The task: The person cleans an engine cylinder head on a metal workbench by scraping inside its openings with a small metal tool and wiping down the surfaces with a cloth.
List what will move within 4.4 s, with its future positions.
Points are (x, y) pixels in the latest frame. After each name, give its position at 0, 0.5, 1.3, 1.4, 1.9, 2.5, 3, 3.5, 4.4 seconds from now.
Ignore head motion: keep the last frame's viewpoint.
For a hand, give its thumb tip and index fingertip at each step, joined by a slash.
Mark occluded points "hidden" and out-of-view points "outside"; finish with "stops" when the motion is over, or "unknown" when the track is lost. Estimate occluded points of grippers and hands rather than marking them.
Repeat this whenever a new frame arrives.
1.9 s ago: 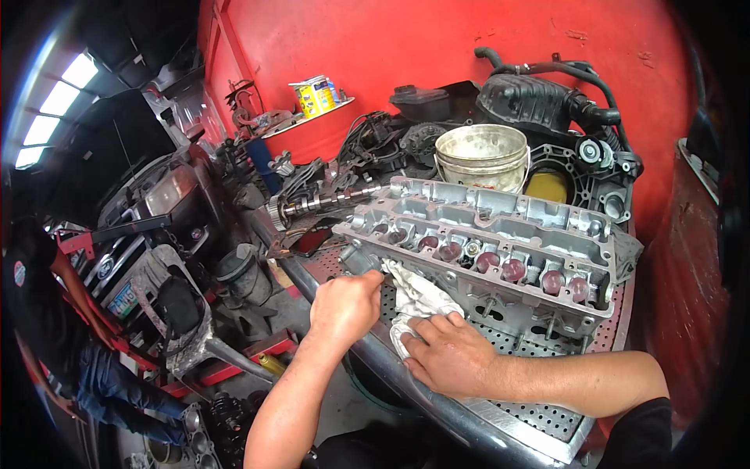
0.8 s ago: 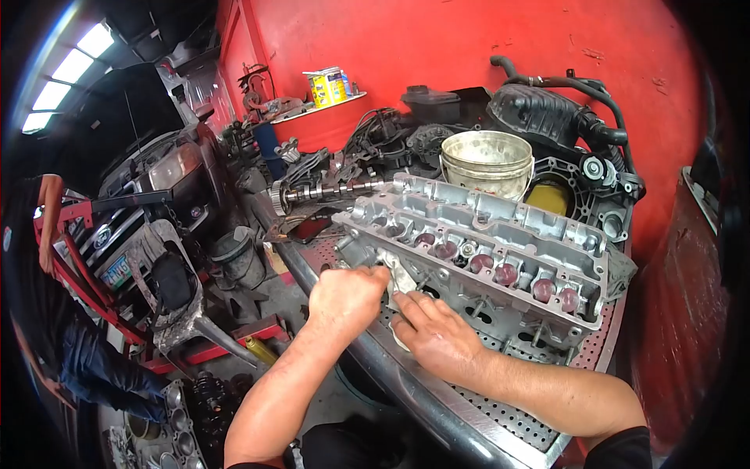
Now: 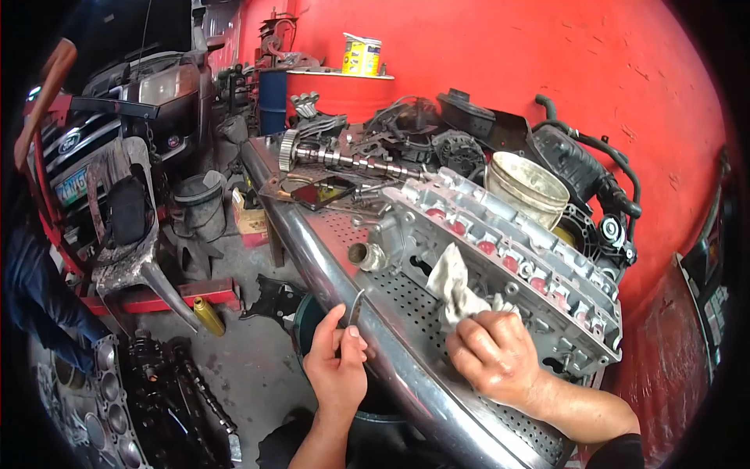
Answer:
dirty white cloth: (455, 291) (422, 254) (474, 352) (475, 351) (474, 352) (484, 352) (485, 358) (488, 361) (476, 337)
thin metal scraper blade: (356, 307) (347, 297) (422, 256) (425, 260) (424, 259) (420, 258) (421, 256) (416, 255) (397, 260)
left hand: (350, 329)/(343, 310) (342, 319)/(340, 306) (399, 290)/(411, 259) (401, 293)/(415, 261) (399, 294)/(413, 266) (401, 289)/(412, 262) (403, 289)/(413, 265) (403, 283)/(411, 259) (382, 279)/(381, 263)
right hand: (442, 319)/(435, 299) (429, 300)/(423, 291) (480, 394)/(471, 384) (481, 392)/(472, 380) (483, 392)/(474, 380) (480, 395)/(474, 384) (478, 396)/(473, 388) (487, 393)/(483, 385) (470, 261)/(469, 253)

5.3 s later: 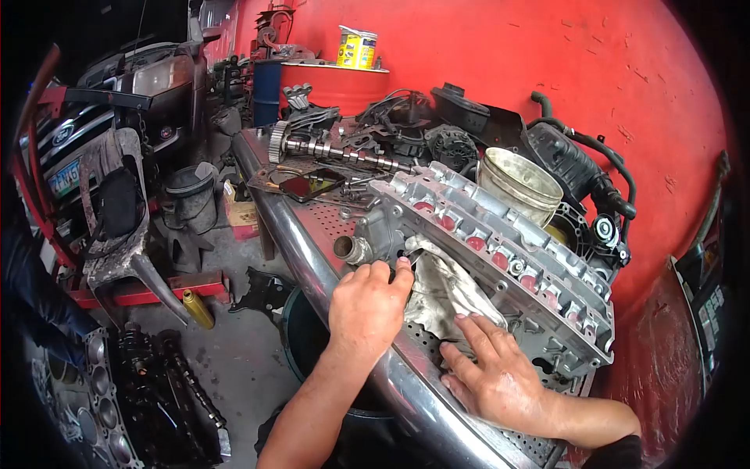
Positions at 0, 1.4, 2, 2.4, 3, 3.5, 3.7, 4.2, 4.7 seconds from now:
left hand: (388, 288)/(404, 258) (396, 291)/(394, 278) (398, 279)/(398, 263) (398, 277)/(395, 269) (399, 278)/(396, 262) (408, 284)/(406, 271) (406, 279)/(403, 268) (403, 286)/(396, 282) (404, 293)/(398, 293)
right hand: (442, 389)/(443, 357) (453, 349)/(446, 315) (451, 353)/(448, 316) unknown

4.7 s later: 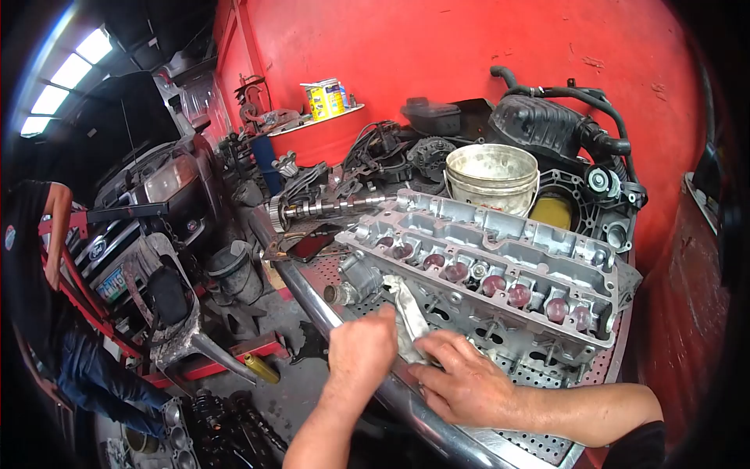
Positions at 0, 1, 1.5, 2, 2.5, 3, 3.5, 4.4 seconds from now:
dirty white cloth: (408, 319) (427, 352) (427, 345) (395, 301) (436, 309) (369, 333) (451, 353) (455, 358)
thin metal scraper blade: hidden (363, 384) (353, 287) (345, 235) (348, 236) (322, 238) (389, 290) (387, 291)
left hand: (381, 320)/(377, 321) (358, 404)/(352, 388) (351, 309)/(343, 289) (340, 249)/(341, 240) (342, 254)/(342, 242) (325, 257)/(320, 241) (374, 318)/(378, 295) (375, 315)/(380, 296)
right hand: (432, 380)/(420, 354) (439, 394)/(442, 365) (445, 371)/(444, 346) (412, 327)/(409, 299) (396, 314)/(395, 293) (386, 362)/(377, 345) (395, 361)/(387, 345) (400, 357)/(394, 342)

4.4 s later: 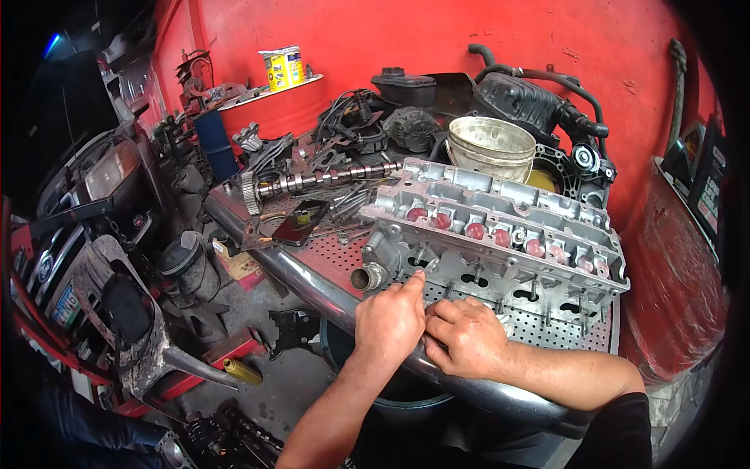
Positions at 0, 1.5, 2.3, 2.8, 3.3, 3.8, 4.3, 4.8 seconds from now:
dirty white cloth: (504, 321) hidden hidden (432, 281) (479, 273) (454, 265) (443, 258) (421, 310)
left hand: (419, 294)/(419, 273) (406, 296)/(410, 269) (405, 300)/(412, 270) (364, 279)/(359, 251) (349, 241)/(341, 224) (348, 243)/(340, 225) (347, 242)/(335, 220) (344, 241)/(334, 224)
right hand: (446, 333)/(438, 319) (457, 318)/(452, 306) (460, 310)/(456, 299) (461, 299)/(457, 288) (447, 308)/(436, 301) (442, 296)/(436, 274) (412, 283)/(404, 255) (446, 332)/(433, 315)

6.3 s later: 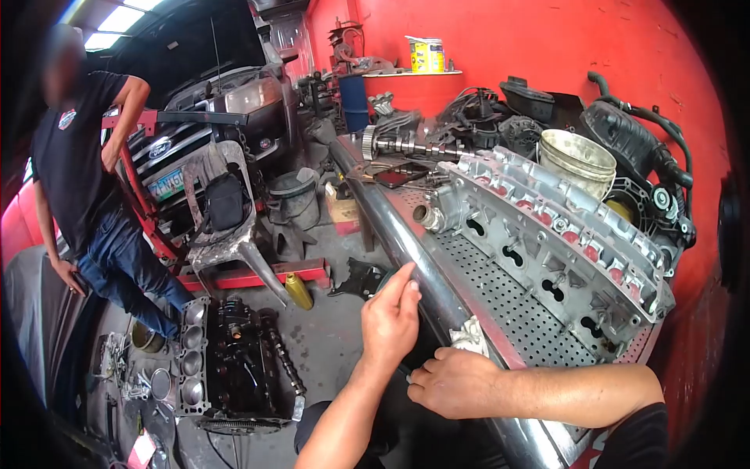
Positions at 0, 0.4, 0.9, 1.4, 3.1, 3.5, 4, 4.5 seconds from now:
dirty white cloth: (469, 340) (467, 347) (469, 345) (468, 348) (456, 337) (457, 352) (452, 354) (485, 198)
thin metal scraper blade: (420, 258) (424, 262) (430, 268) (469, 274) (455, 277) stops
left hand: (411, 283)/(405, 263) (406, 285)/(406, 277) (420, 282)/(421, 272) (445, 286)/(450, 271) (432, 295)/(436, 279) stops
right hand: (433, 399)/(429, 392) (434, 406)/(429, 399) (430, 403)/(429, 398) (429, 402)/(429, 396) (423, 378)/(422, 366) (459, 371)/(467, 358) (469, 374)/(469, 362) (514, 208)/(499, 192)

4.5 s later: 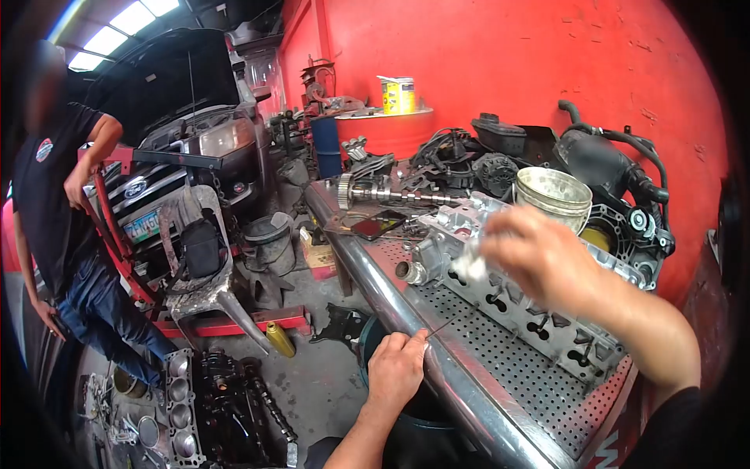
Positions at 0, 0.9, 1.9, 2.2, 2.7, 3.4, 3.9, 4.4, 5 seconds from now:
dirty white cloth: (471, 263) (442, 155) (466, 166) (473, 363) (451, 431) (445, 432) (443, 431) (445, 434) (454, 442)
thin metal scraper blade: (439, 328) (434, 329) (433, 328) (433, 328) (427, 319) (436, 266) (436, 263) (437, 264) (442, 267)
left hand: (424, 347)/(425, 332) (419, 354)/(421, 334) (420, 355)/(421, 337) (421, 353)/(422, 334) (420, 348)/(418, 329) (423, 288)/(426, 272) stops
right hand: (499, 270)/(485, 256) (459, 163)/(454, 162) (487, 176)/(473, 172) (517, 386)/(504, 369) (478, 441)/(458, 433) (470, 440)/(455, 431) (467, 439)/(451, 429) (477, 443)/(462, 433) (482, 452)/(468, 442)

